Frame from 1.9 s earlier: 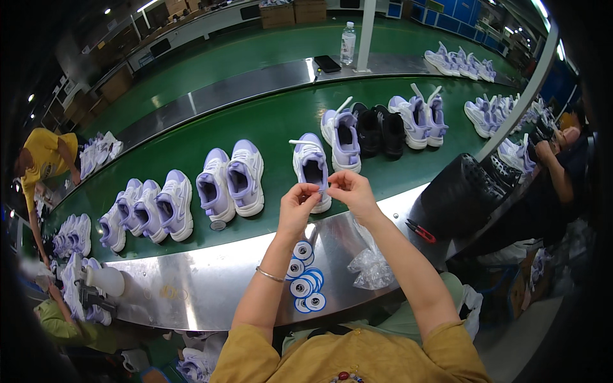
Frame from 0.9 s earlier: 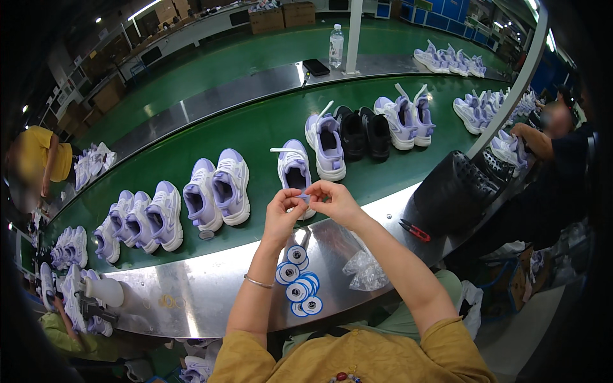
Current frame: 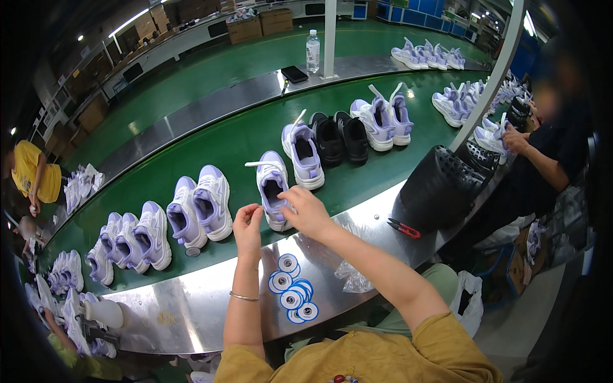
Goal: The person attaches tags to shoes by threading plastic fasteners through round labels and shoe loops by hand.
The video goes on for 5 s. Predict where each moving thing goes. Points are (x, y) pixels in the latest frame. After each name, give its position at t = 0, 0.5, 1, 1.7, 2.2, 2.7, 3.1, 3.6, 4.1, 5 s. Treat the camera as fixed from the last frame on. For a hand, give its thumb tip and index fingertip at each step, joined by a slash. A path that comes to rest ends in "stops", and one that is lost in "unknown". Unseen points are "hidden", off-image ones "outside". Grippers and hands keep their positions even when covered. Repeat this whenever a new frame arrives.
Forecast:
white and purple sneaker: (274, 189) (285, 192) (327, 197) (351, 184) (341, 197) (323, 203) (318, 206) (317, 209) (291, 218) (260, 181)
round blue-white tag: hidden (291, 242) hidden hidden hidden hidden hidden hidden hidden (256, 221)
left hand: (259, 209)/(258, 205) (285, 211)/(270, 203) (312, 228)/(291, 212) (317, 235)/(293, 212) (315, 240)/(292, 217) (318, 242)/(303, 221) (323, 242)/(297, 219) (321, 244)/(300, 225) (312, 247)/(293, 235) (234, 187)/(230, 190)
right hand: (283, 209)/(283, 197) (298, 235)/(297, 226) (324, 222)/(320, 211) (322, 239)/(318, 228) (337, 212)/(332, 197) (328, 216)/(321, 206) (328, 222)/(316, 216) (334, 222)/(320, 223) (322, 229)/(307, 229) (419, 343)/(423, 349)

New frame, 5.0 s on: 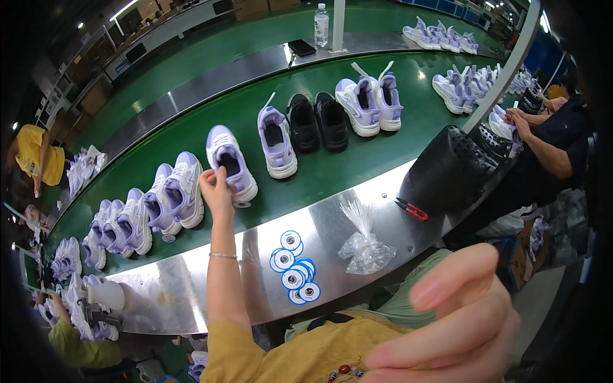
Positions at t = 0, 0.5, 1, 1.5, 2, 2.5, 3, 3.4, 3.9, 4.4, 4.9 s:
white and purple sneaker: (231, 166) (239, 187) stops
white and purple sneaker: (277, 142) (304, 125) (428, 128) (379, 220) (437, 214) (378, 222) (373, 223) (365, 222) (366, 222) (383, 224) (364, 224)
round blue-white tag: (242, 204) (238, 214) (231, 228) stops
left hand: (220, 168)/(217, 171) (289, 156)/(281, 144) (326, 197)/(324, 188) (354, 264)/(354, 256) (335, 238)/(323, 226) (345, 230)/(338, 215) (343, 229)/(337, 214) (337, 229)/(333, 215) (345, 232)/(329, 214) (348, 232)/(357, 221) (308, 235)/(312, 227)
right hand: outside (374, 331)/(382, 334) (433, 335)/(449, 317) (439, 351)/(450, 341) (455, 247)/(460, 227) (364, 211)/(364, 201) (349, 197)/(345, 189) (356, 220)/(351, 211) (353, 246)/(344, 229) (380, 190)/(373, 175) (355, 213)/(355, 208)

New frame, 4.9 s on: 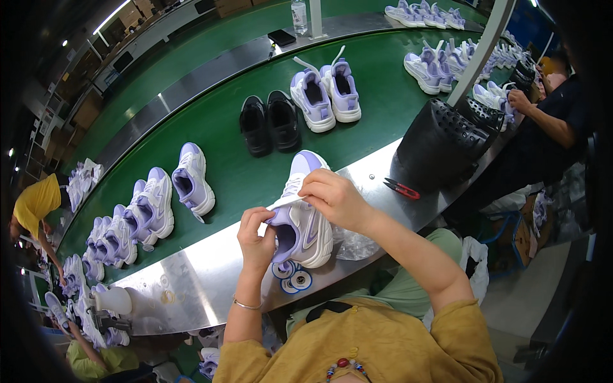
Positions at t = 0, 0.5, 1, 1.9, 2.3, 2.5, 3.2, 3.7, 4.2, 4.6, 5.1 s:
white and purple sneaker: (304, 211) (290, 209) (285, 212) (212, 168) (216, 176) stops
pile of round blue-white tags: (291, 276) (291, 276) (291, 276) (291, 276) (291, 276) (291, 276) (291, 276) (291, 276) (291, 276) (291, 276) (293, 245)
thin clear plastic fastener: hidden hidden hidden hidden hidden hidden (344, 179) (356, 167) (380, 143) (376, 165) (349, 192)
left hand: (270, 224)/(271, 215) (260, 222)/(258, 214) (259, 224)/(257, 216) (208, 179)/(201, 170) (366, 230)/(367, 216) (374, 235)/(375, 218) (365, 235)/(368, 216) (366, 238)/(369, 220) (364, 242)/(367, 223) (318, 273)/(301, 234) (313, 268)/(292, 240)
right hand: (308, 199)/(306, 194) (302, 229)/(295, 218) (308, 233)/(298, 221) (375, 183)/(372, 180) (360, 182)/(360, 183) (345, 187)/(348, 186) (343, 185)/(341, 183) (358, 165)/(357, 161) (377, 137)/(375, 133) (375, 166)/(372, 162) (349, 198)/(344, 197)

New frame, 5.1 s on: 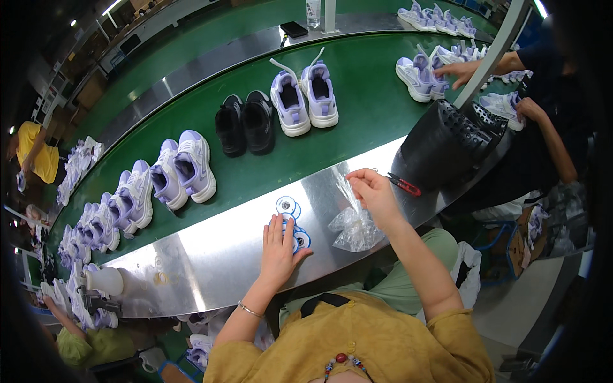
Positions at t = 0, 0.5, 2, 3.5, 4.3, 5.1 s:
white and purple sneaker: (290, 103) (290, 103) (290, 103) (290, 103) (255, 125) (244, 128)
pile of round blue-white tags: (291, 227) (303, 212) (286, 226) stops
round blue-white tag: (285, 205) (287, 189) (286, 197) hidden (292, 144) hidden
thin clear plastic fastener: (352, 175) (341, 192) (295, 187) (281, 162) (281, 153) (253, 150)
left hand: (310, 252)/(291, 222) (320, 231)/(307, 203) (277, 189)/(279, 188) (262, 151)/(261, 150) (262, 154)/(260, 153) (243, 156)/(247, 156)
right hand: (352, 181)/(347, 180) (342, 196)/(338, 196) (304, 199)/(300, 189) (291, 168)/(293, 168) (290, 152)/(292, 153) (263, 147)/(263, 145)

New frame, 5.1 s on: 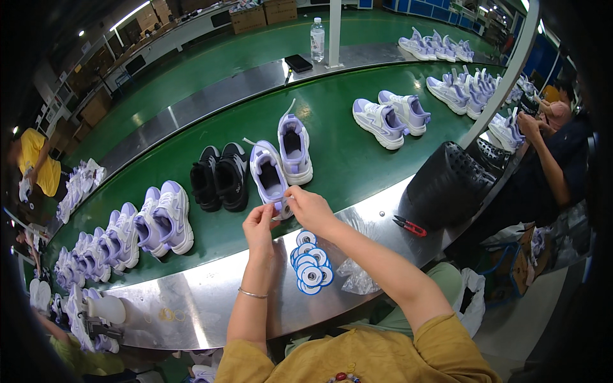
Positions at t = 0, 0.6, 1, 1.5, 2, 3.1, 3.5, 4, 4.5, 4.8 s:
white and purple sneaker: (270, 178) (265, 179) (262, 179) (257, 183) (249, 185) (236, 211) (263, 226) (269, 229) (279, 240) (275, 242)
thin clear plastic fastener: (280, 200) (281, 199) (277, 202) (265, 203) (259, 203) hidden hidden hidden hidden hidden
left hand: (269, 206)/(273, 206) (278, 205)/(280, 206) (274, 205)/(276, 207) (266, 212)/(264, 201) (265, 217)/(259, 199) (248, 233)/(227, 215) (276, 255)/(247, 232) (279, 263)/(250, 237) (291, 273)/(269, 247) (289, 273)/(269, 249)
right hand: (291, 199)/(289, 196) (291, 194)/(289, 196) (280, 201)/(278, 200) (271, 205)/(270, 203) (267, 210)/(264, 205) (266, 248)/(262, 237) (288, 261)/(286, 248) (319, 245)/(316, 232) (317, 245)/(308, 234) (314, 258)/(300, 240)

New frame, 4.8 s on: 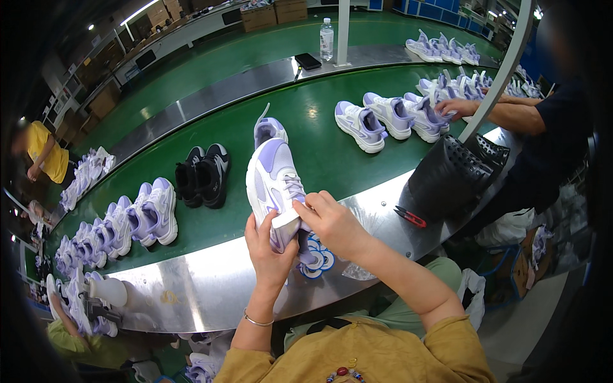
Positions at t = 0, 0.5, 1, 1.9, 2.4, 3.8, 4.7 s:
white and purple sneaker: (278, 193) (264, 197) (253, 195) (236, 163) (250, 172) stops
white and purple sneaker: (271, 133) (271, 133) (271, 133) (271, 133) (279, 139) (443, 164) (470, 189)
round blue-white tag: hidden hidden (275, 274) (248, 205) (255, 220) stops
left hand: (289, 240)/(272, 214) (287, 239)/(264, 215) (282, 240)/(270, 227) (239, 162)/(234, 154) (281, 187)/(282, 178) (330, 251)/(338, 241) (325, 256)/(318, 244)
right hand: (312, 222)/(300, 203) (306, 229)/(288, 213) (300, 227)/(279, 216) (331, 199)/(324, 192) (344, 193)/(338, 185) (361, 227)/(351, 205) (372, 218)/(367, 206)

